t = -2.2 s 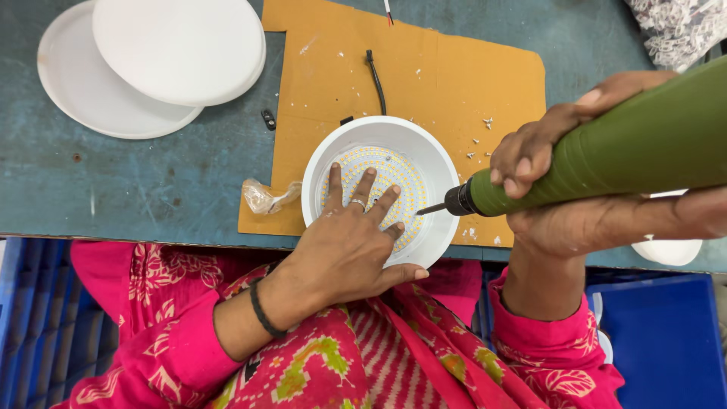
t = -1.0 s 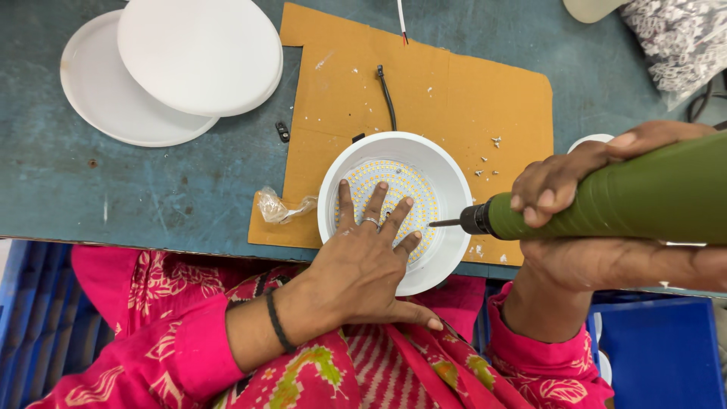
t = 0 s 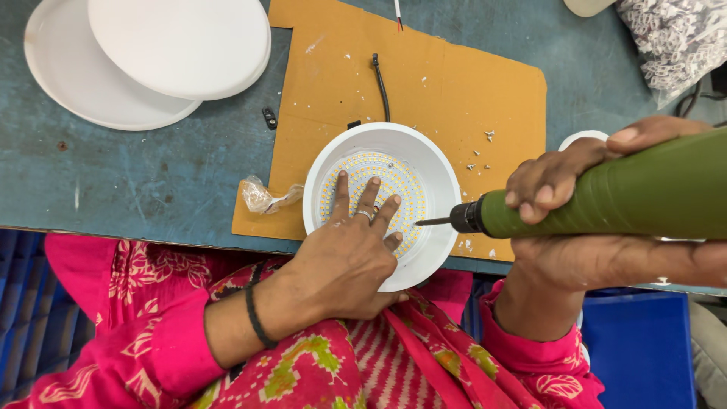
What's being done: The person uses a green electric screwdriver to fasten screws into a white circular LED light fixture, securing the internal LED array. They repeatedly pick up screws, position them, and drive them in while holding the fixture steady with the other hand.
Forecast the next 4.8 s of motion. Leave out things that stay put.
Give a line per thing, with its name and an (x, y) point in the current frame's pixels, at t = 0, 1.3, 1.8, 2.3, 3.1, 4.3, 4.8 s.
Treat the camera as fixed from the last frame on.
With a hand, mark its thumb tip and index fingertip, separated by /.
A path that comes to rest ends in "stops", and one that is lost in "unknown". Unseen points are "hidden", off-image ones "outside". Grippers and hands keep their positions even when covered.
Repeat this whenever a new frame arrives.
green electric screwdriver: (596, 195) (640, 253) (642, 250) (624, 262) (597, 243) (530, 260) (546, 262)
white circular LED light fixture: (382, 206) (378, 212) (374, 218) (379, 219) (385, 215) (404, 200) (401, 200)
crumpled clear plastic scrap: (262, 198) (262, 198) (262, 198) (262, 198) (262, 198) (285, 192) (280, 193)
small silver screw: hidden (474, 230) (481, 223) (450, 235) (436, 225) hidden hidden
left hand: (400, 302)/(396, 235) (413, 265)/(412, 218) (406, 273)/(394, 237) (414, 280)/(402, 232) (410, 262)/(405, 227) (372, 277)/(362, 259) (362, 243)/(354, 250)
right hand: outside/(609, 168) outside/(667, 277) (718, 352)/(656, 285) (697, 340)/(652, 298) (661, 278)/(646, 278) (639, 273)/(613, 283) (667, 281)/(634, 293)

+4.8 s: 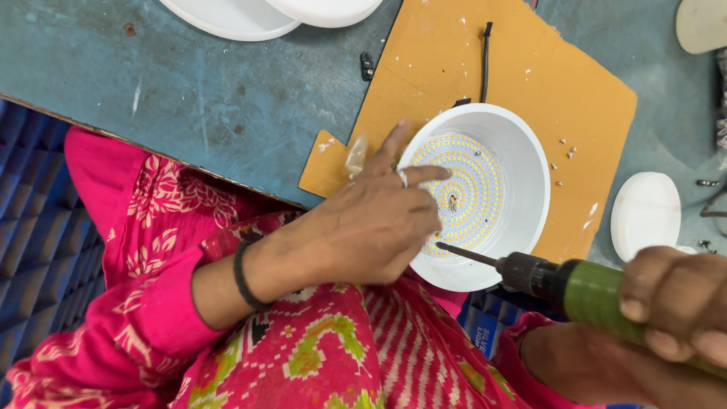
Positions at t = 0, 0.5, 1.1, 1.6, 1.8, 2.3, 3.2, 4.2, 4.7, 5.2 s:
green electric screwdriver: (602, 298) (584, 287) (593, 284) (591, 284) (591, 285) (601, 282) (585, 282) (603, 273) (619, 261) (648, 231)
crumpled clear plastic scrap: (357, 156) (348, 169) stops
left hand: (417, 230)/(405, 235) (411, 220)/(428, 222) (406, 296)/(407, 237) (409, 261)/(410, 234) (406, 257)/(407, 232) (408, 250)/(406, 234) (410, 262)/(405, 242) (402, 260)/(402, 242) (428, 241)/(417, 213) (453, 192)/(444, 177)
right hand: outside/(696, 354) (718, 338)/(679, 328) outside/(694, 327) outside/(689, 330) outside/(688, 332) outside/(697, 330) outside/(676, 320) outside/(709, 256) outside outside

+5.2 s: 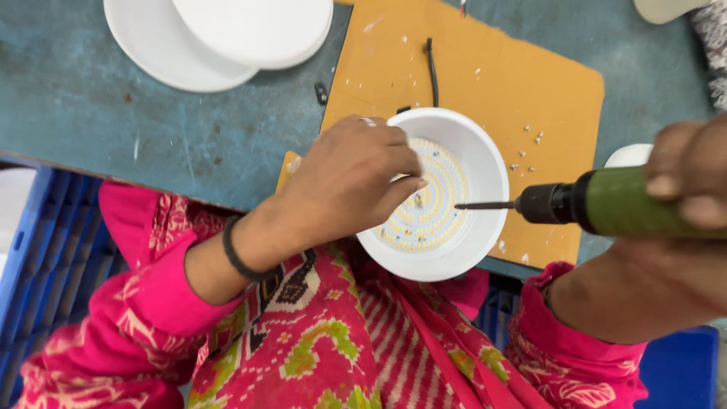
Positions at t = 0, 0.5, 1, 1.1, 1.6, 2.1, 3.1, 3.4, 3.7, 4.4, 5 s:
green electric screwdriver: (630, 202) (687, 84) hidden hidden hidden hidden outside stops
white circular LED light fixture: (429, 194) (428, 200) (429, 202) (432, 202) (434, 200) (420, 197) (409, 201) (415, 199) (426, 197) (433, 206) (433, 209)
left hand: (417, 190)/(408, 177) (380, 152)/(387, 127) (389, 145)/(393, 126) (388, 146)/(393, 131) (386, 197)/(382, 195) (384, 219)/(383, 216) (417, 119)/(418, 121) (465, 96)/(482, 98) (393, 140)/(394, 104) (398, 143)/(406, 134) (398, 147)/(407, 131)
right hand: outside (519, 203)/(556, 150) (430, 252)/(391, 214) (422, 253)/(385, 224) (430, 254)/(398, 237) (417, 264)/(399, 255) (409, 238)/(399, 221) (413, 237)/(405, 219) (511, 169)/(516, 157) (436, 249)/(384, 239) (432, 254)/(376, 236)

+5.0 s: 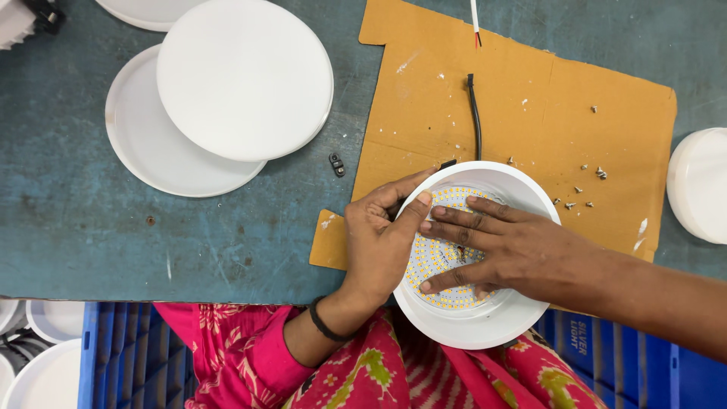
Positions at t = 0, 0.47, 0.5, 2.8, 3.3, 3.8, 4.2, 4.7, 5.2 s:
left hand: (427, 194)/(434, 171) (420, 190)/(429, 168) (419, 190)/(429, 167) (468, 151)/(474, 143) (490, 156)/(493, 137) (486, 153)/(498, 129) (480, 145)/(472, 127) (520, 80)/(509, 79) (417, 227)/(405, 222)
right hand: (481, 296)/(418, 287) (476, 283)/(419, 267) (476, 282)/(418, 263) unknown

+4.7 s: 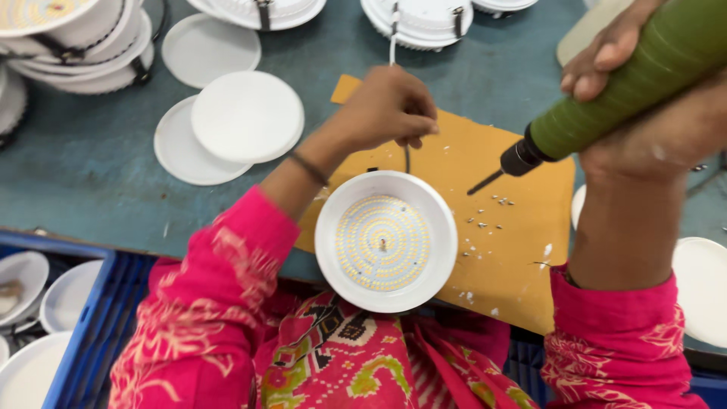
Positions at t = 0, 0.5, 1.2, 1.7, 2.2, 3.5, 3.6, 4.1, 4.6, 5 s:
green electric screwdriver: (619, 91) (534, 157) (542, 145) (505, 115) (492, 101) (533, 165) (533, 165) (507, 165) (561, 162) (583, 169)
white circular LED light fixture: (386, 241) (386, 241) (391, 240) (399, 240) (395, 242) (391, 241) (391, 241) (391, 241) (392, 242) (400, 250)
crumpled clear plastic scrap: hidden (299, 187) (299, 187) (299, 187) (299, 187) (309, 159) (307, 163) (325, 192) (307, 191) (307, 191)
left hand: (429, 126)/(424, 127) (356, 227)/(347, 222) (375, 227)/(360, 226) (377, 244)/(374, 208) (355, 235)/(379, 199) (361, 220)/(353, 224) (358, 219)/(357, 216) (332, 196)/(320, 194) (372, 284)/(373, 248) (430, 353)/(432, 277)
right hand: (686, 39)/(638, 52) (565, 145)/(516, 143) (680, 178)/(513, 142) (543, 143)/(448, 89) (497, 119)/(413, 92) (624, 162)/(522, 130) (614, 158)/(522, 132) (538, 155)/(478, 148) (600, 132)/(542, 145) (662, 161)/(562, 128)

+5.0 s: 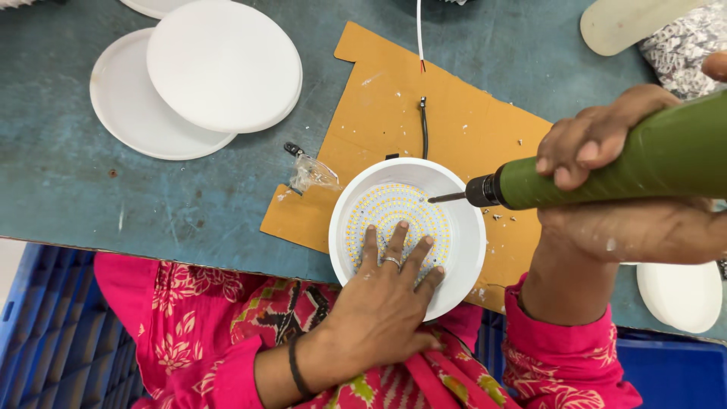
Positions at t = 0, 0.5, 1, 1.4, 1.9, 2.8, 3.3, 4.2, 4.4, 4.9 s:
green electric screwdriver: (608, 165) (591, 156) (599, 144) (598, 156) (595, 166) (620, 252) (615, 286) (611, 300) (633, 269) (635, 60)
left hand: (435, 348)/(437, 268) (428, 321)/(434, 268) (420, 310)/(434, 266) (444, 338)/(435, 266) (432, 336)/(430, 262) (410, 306)/(408, 269) (415, 332)/(410, 272) (408, 311)/(409, 268) (410, 307)/(412, 261) (382, 342)/(384, 222)
right hand: outside/(634, 131) outside/(613, 134) outside/(607, 118) outside/(622, 129) outside/(636, 147) (718, 276)/(697, 272) (669, 295)/(686, 325) (630, 296)/(638, 320) (660, 258)/(675, 262) (418, 333)/(436, 246)

